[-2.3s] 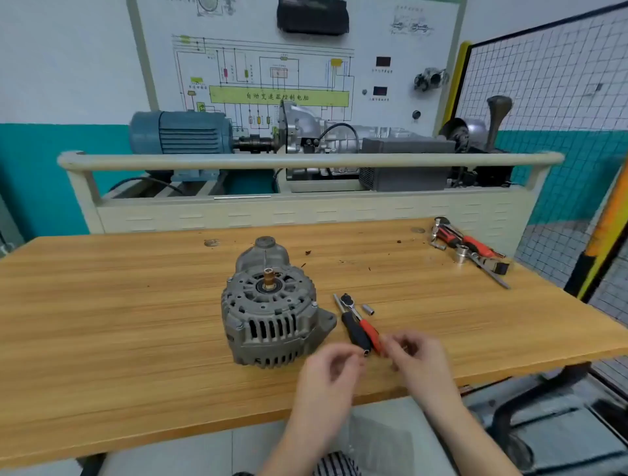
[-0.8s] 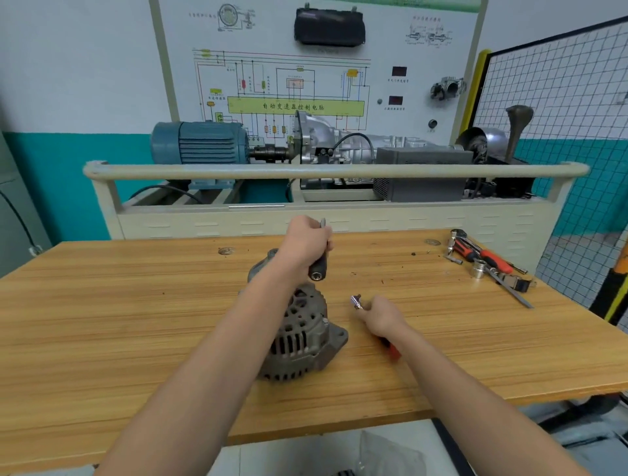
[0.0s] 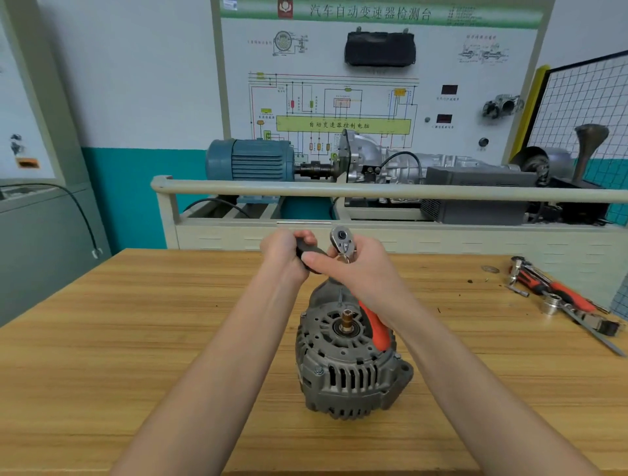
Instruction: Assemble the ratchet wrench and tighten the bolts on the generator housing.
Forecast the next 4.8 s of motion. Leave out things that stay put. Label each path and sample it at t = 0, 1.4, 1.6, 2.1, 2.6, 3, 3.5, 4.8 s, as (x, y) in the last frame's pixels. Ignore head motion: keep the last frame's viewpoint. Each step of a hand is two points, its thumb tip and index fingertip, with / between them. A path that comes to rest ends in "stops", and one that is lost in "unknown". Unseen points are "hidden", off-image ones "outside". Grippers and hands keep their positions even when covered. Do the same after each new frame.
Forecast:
red-handled ratchet wrench: (361, 292) (395, 276) (403, 273) (407, 274) (399, 261) (307, 163) (253, 236) (275, 343)
black-handled extension driver: (302, 251) (320, 244) (325, 243) (329, 253) (327, 245) (309, 233) (307, 227) (306, 249)
left hand: (290, 242)/(296, 233) (351, 242)/(336, 251) (355, 247)/(342, 254) (354, 273)/(344, 262) (362, 252)/(352, 253) (308, 189)/(303, 203) (310, 203)/(327, 226) (356, 227)/(329, 255)
right hand: (303, 251)/(330, 265) (371, 211)/(366, 246) (377, 210)/(372, 248) (364, 218)/(373, 255) (368, 206)/(368, 257) (342, 240)/(347, 267) (339, 219)/(340, 248) (385, 214)/(363, 212)

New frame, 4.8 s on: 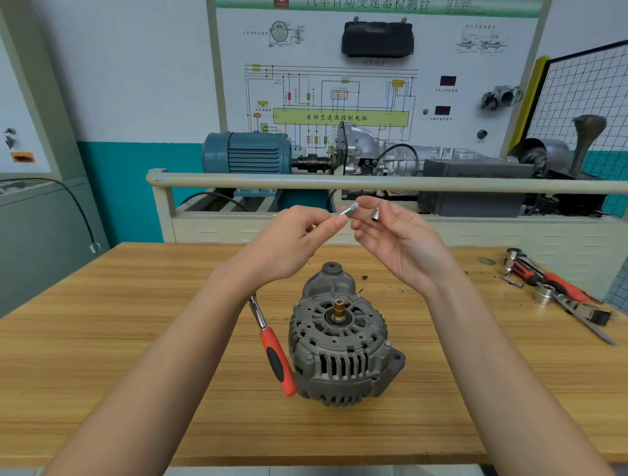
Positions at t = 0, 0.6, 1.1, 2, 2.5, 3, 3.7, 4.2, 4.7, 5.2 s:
red-handled ratchet wrench: (266, 332) (254, 325) (252, 331) (311, 281) (340, 199) (355, 160) (340, 167) (360, 204) (400, 233) (389, 228)
black-handled extension driver: (296, 238) (299, 243) (299, 247) (276, 211) (284, 226) (287, 221) (287, 244) (298, 278) (317, 285) (317, 285)
small chrome socket: (376, 213) (365, 219) (366, 225) (295, 150) (291, 215) (285, 291) (303, 314) (308, 356) (311, 357) (319, 360)
left hand: (346, 216)/(319, 245) (352, 232)/(328, 253) (353, 232)/(323, 251) (294, 173)/(302, 195) (290, 206)/(299, 221) (322, 183)/(298, 212) (318, 211)/(289, 236) (331, 244)/(301, 273) (356, 259)/(329, 288) (353, 262)/(322, 288)
right hand: (375, 204)/(353, 201) (372, 208)/(357, 213) (368, 208)/(362, 221) (329, 229)/(309, 234) (352, 182)/(340, 187) (361, 147)/(356, 150) (312, 301)/(320, 277) (314, 302)/(320, 276) (316, 300)/(319, 268) (317, 303)/(310, 283)

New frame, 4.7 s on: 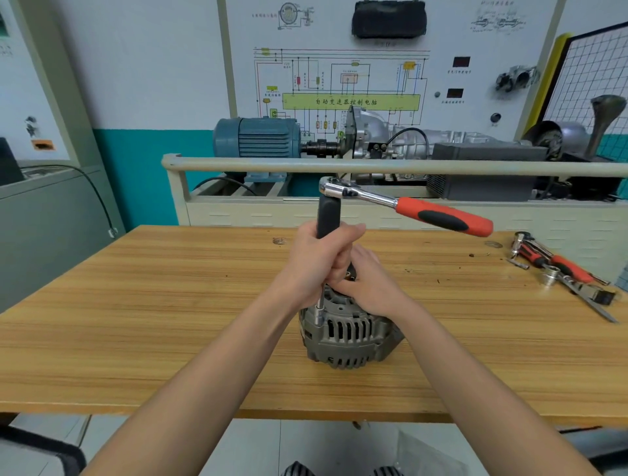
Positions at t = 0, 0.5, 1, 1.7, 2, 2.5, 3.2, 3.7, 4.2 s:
red-handled ratchet wrench: (402, 205) (392, 200) (434, 196) (461, 211) (441, 199) (444, 194) (419, 182) (399, 187) (421, 186)
black-handled extension driver: (325, 253) (325, 254) (354, 252) (372, 255) (365, 257) stops
small chrome socket: (319, 317) (326, 320) (350, 318) (358, 321) (362, 326) stops
left hand: (361, 231)/(336, 255) (358, 234)/(330, 255) (388, 224)/(366, 253) (410, 210)/(389, 233) (394, 206)/(377, 233) (392, 206)/(374, 233) (390, 216)/(370, 237) (395, 219)/(376, 235) (394, 219)/(377, 235)
right hand: (324, 274)/(327, 245) (325, 276)/(318, 257) (342, 273)/(343, 257) (340, 281)/(353, 287) (335, 286)/(339, 288) (528, 132)/(478, 141) (454, 132)/(446, 148) (377, 183)/(372, 184) (461, 122)/(454, 120)

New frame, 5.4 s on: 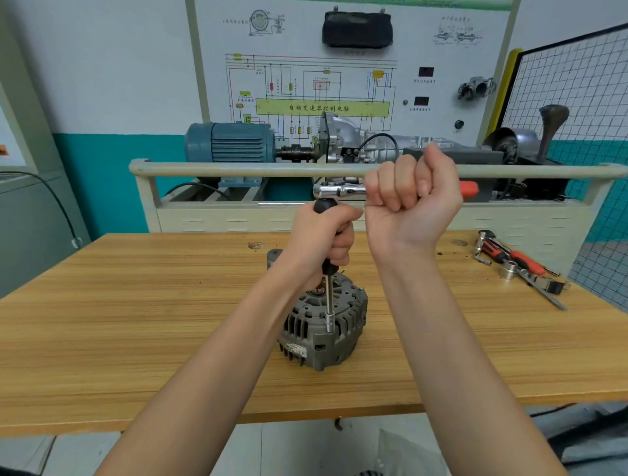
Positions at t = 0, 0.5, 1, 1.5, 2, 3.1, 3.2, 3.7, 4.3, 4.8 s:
red-handled ratchet wrench: (392, 190) (371, 188) (395, 208) (380, 191) (408, 207) (402, 215) (386, 222) (385, 191) (405, 209) (382, 189)
black-handled extension driver: (328, 258) (339, 258) (332, 261) (341, 263) (334, 261) (336, 262) (333, 262) (343, 263) (331, 263) (335, 261)
left hand: (357, 217)/(330, 226) (384, 223)/(355, 236) (359, 219)/(347, 224) (386, 234)/(347, 239) (359, 223)/(339, 228) (362, 216)/(356, 224) (356, 209)/(352, 223) (388, 228)/(354, 235) (354, 219)/(344, 222) (372, 216)/(343, 230)
right hand: (415, 148)/(425, 198) (375, 160)/(400, 185) (408, 159)/(400, 210) (394, 163)/(416, 195) (424, 162)/(428, 214) (401, 191)/(412, 234) (371, 203)/(372, 242) (399, 164)/(420, 190) (433, 161)/(439, 218) (399, 154)/(425, 186)

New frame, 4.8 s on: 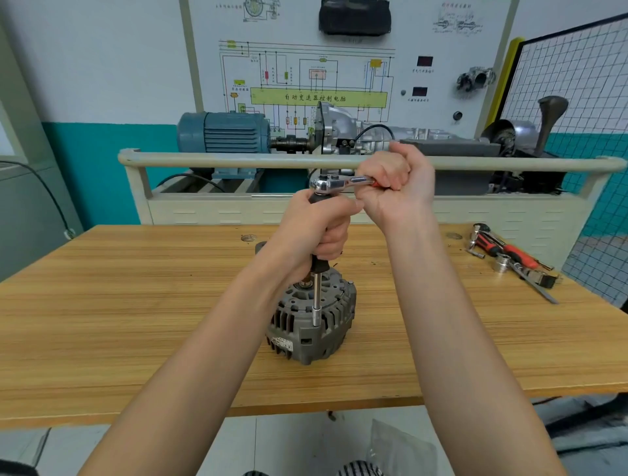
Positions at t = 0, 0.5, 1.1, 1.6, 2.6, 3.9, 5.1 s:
red-handled ratchet wrench: (370, 181) (389, 191) (388, 191) (374, 181) (350, 178) (393, 190) (383, 197)
left hand: (358, 209)/(326, 223) (348, 209)/(329, 214) (347, 210)/(325, 223) (361, 214)/(335, 223) (362, 210)/(331, 223) (350, 216)/(334, 215) (335, 206)/(328, 211)
right hand: (388, 144)/(413, 177) (428, 141)/(435, 201) (430, 146)/(449, 199) (407, 142)/(431, 179) (363, 145)/(385, 180) (425, 144)/(434, 197) (399, 147)/(399, 200)

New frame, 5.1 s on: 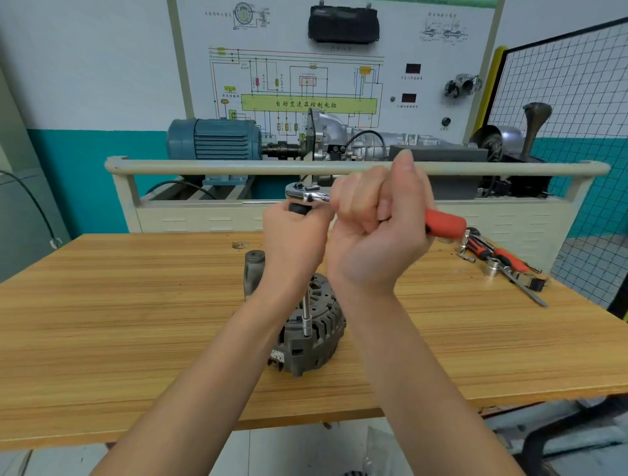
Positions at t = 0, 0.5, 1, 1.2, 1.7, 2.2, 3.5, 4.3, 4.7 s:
red-handled ratchet wrench: (370, 207) (355, 188) (375, 199) (355, 189) (380, 216) (344, 187) (358, 212) (369, 215) (353, 189)
left hand: (324, 214)/(316, 220) (342, 224)/(311, 233) (335, 221)/(317, 226) (350, 230)/(323, 237) (330, 221)/(317, 223) (356, 232)/(318, 241) (328, 216)/(317, 223) (329, 217)/(317, 225) (355, 230)/(323, 237)
right hand: (385, 157)/(385, 210) (376, 148)/(398, 187) (397, 147)/(402, 212) (377, 150)/(398, 189) (396, 169)/(398, 226) (364, 149)/(392, 185) (361, 164)/(357, 211) (381, 163)/(378, 212) (381, 149)/(400, 189)

